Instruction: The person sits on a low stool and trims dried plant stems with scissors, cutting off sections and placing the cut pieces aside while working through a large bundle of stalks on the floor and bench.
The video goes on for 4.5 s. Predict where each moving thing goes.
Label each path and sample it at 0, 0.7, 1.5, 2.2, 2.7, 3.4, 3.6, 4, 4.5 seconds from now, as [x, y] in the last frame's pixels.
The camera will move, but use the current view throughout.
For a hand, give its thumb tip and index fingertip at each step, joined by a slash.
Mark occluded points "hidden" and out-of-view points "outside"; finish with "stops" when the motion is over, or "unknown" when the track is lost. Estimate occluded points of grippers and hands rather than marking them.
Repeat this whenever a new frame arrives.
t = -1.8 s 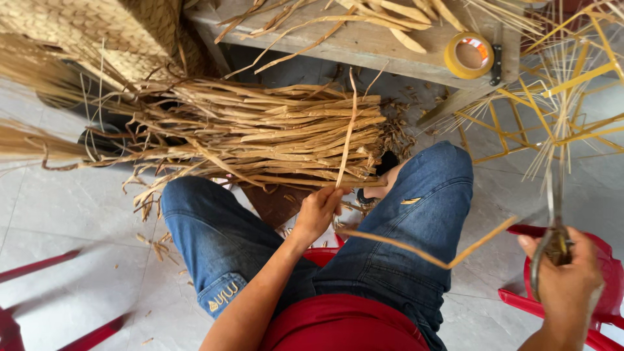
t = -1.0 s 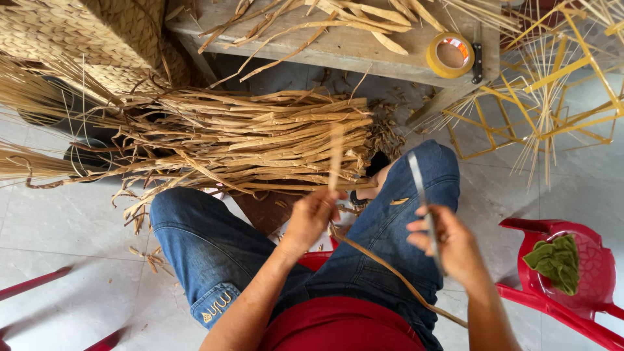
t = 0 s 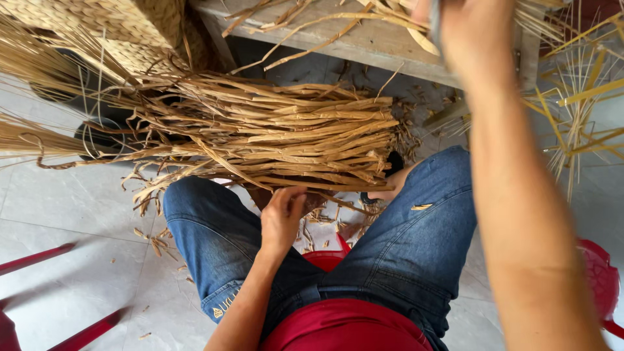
metal scissors: [413, 195] [432, 185] [411, 177] [372, 202] [386, 207] [498, 219] [550, 245] [605, 276] [596, 270]
dried plant stem: [293, 183] [325, 176] [292, 211] [294, 211] [304, 215] [352, 204] [396, 211] [422, 221] [361, 284]
left hand: [302, 196]/[301, 189] [319, 178]/[314, 176] [372, 207]/[370, 172] [360, 186]/[366, 184] [385, 192]/[380, 194] [399, 233]/[402, 226] [340, 175]/[362, 174] [317, 166]/[334, 156] [334, 182]/[352, 173]

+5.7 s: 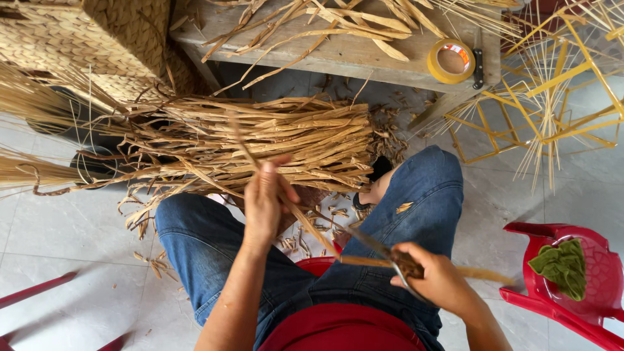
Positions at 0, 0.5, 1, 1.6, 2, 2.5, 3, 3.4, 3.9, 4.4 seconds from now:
metal scissors: [390, 253] [388, 164] [381, 180] [374, 197] [363, 192] [372, 242] [343, 271] [386, 201] [391, 181] [398, 155]
dried plant stem: [336, 255] [306, 153] hidden hidden hidden hidden hidden hidden hidden hidden
dried plant stem: hidden [299, 208] [299, 208] [315, 204] [316, 213] [346, 244] [324, 244] [334, 266] [348, 270] [362, 241]
left hand: [268, 165]/[292, 161] [219, 186]/[231, 167] [292, 216]/[288, 204] [303, 198]/[296, 198] [313, 215]/[308, 206] [317, 227]/[320, 215] [315, 165]/[321, 155] [326, 186]/[338, 175] [347, 205]/[362, 216] [365, 207]/[357, 191]
right hand: [392, 276]/[395, 249] [398, 169]/[395, 142] unknown

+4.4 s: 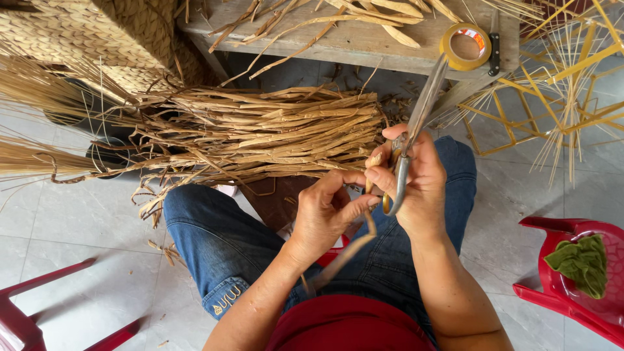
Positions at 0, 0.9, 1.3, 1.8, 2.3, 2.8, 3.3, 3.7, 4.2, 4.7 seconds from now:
metal scissors: [408, 146] [392, 192] [431, 201] [535, 205] [549, 230] [531, 221] [549, 225] [409, 214] [408, 216] [379, 241]
dried plant stem: [369, 234] [365, 243] [378, 245] [432, 215] [444, 241] [413, 230] [370, 253] [371, 266] [370, 266] [345, 233]
left hand: [373, 200]/[365, 183] [376, 189]/[383, 188] [399, 201]/[400, 196] [417, 256]/[423, 248] [360, 206]/[371, 230] [318, 178]/[336, 170] [345, 196]/[355, 197] [368, 212]/[360, 207] [370, 212]/[362, 216] [286, 163]/[309, 164]
right hand: [369, 173]/[387, 134] [371, 224]/[391, 182] [403, 218]/[408, 198] [489, 207]/[507, 185] [513, 236]/[520, 222] [495, 238]/[499, 217] [511, 228]/[537, 212] [403, 253]/[409, 207] [403, 250]/[402, 222] [376, 264]/[374, 239]

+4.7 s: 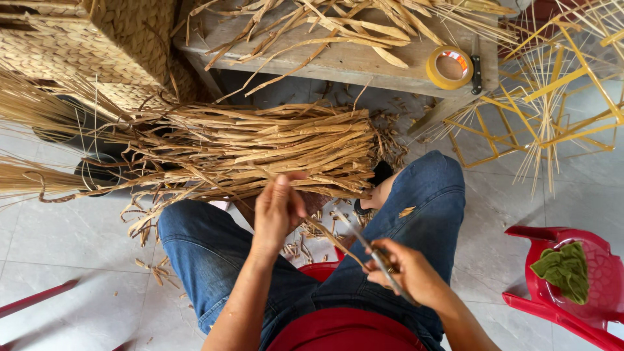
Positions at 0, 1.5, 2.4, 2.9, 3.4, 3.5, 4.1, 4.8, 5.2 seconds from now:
metal scissors: [373, 253] [391, 142] [402, 143] [412, 153] [421, 151] [422, 151] [409, 181] [359, 206] [359, 207]
dried plant stem: hidden hidden hidden [288, 189] [279, 206] [276, 215] [272, 237] [280, 248] [316, 276]
right hand: [371, 276]/[368, 252] [373, 149]/[381, 133] [383, 150]/[393, 134] [395, 151]/[404, 139] [401, 151]/[410, 138] [402, 155]/[411, 142] [372, 201]/[386, 175] [338, 247]/[363, 199] [339, 253]/[363, 203]

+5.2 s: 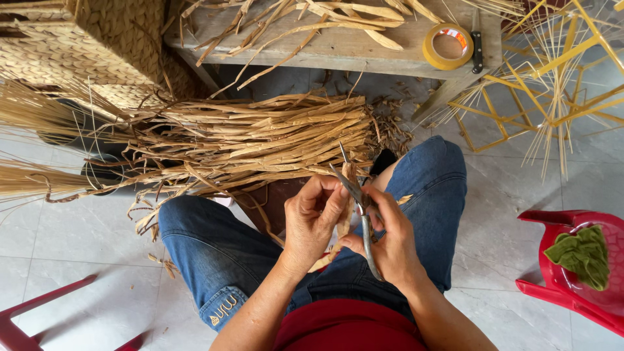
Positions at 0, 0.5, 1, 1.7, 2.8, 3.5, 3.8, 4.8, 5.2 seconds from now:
metal scissors: [358, 195] [398, 201] [542, 200] [562, 220] [388, 232] [369, 89] [360, 12] [437, 147] [377, 174]
dried plant stem: [314, 266] [331, 261] [397, 236] [369, 266] [355, 252] [334, 90] [324, 15] hidden hidden
dried plant stem: hidden hidden hidden hidden hidden hidden hidden [310, 203] [264, 218]
left hand: [346, 191]/[345, 192] [366, 194]/[363, 196] [397, 252]/[411, 237] [333, 204]/[351, 207] [301, 182]/[317, 183] [236, 186]/[243, 181] [265, 185]/[262, 181] [305, 209]/[299, 204] [338, 210]/[329, 186]
right hand: [338, 243]/[362, 191] [367, 225]/[379, 200] [494, 200]/[515, 182] [518, 221]/[552, 209] [392, 257]/[392, 230] unknown

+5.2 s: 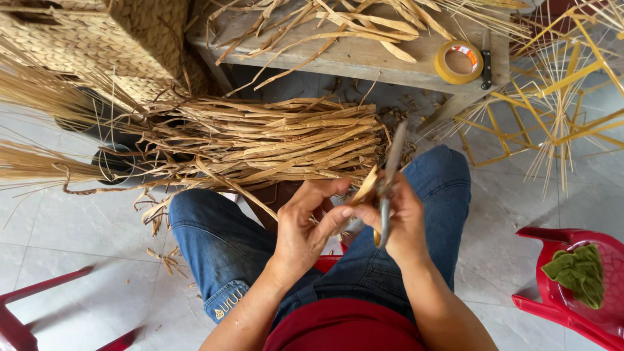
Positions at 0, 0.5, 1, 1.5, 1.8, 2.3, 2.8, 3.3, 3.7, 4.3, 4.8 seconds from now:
metal scissors: [388, 180] [397, 190] [417, 184] [410, 186] [407, 194] [363, 205] [359, 209] [371, 213] [371, 212] [404, 208] [537, 210]
dried plant stem: [276, 216] [284, 219] [278, 241] [277, 236] [279, 237] [280, 231] [282, 230] [284, 231] [286, 232] [289, 235] [367, 211]
left hand: [350, 212]/[342, 188] [356, 219]/[345, 200] [359, 224]/[351, 199] [357, 207]/[358, 198] [364, 220]/[362, 207] [344, 203]/[345, 199] [343, 201]/[343, 200] [350, 202]/[353, 198] [354, 205]/[357, 202] [368, 210]/[367, 208] [364, 217]/[380, 206]
right hand: [357, 208]/[371, 180] [363, 208]/[376, 184] [377, 201]/[395, 174] [373, 207]/[394, 175] [373, 204]/[392, 176] [348, 248]/[365, 197] [343, 252]/[363, 201] [353, 243]/[363, 213] [354, 248]/[367, 209] [372, 235]/[380, 212] [484, 214]/[503, 194]

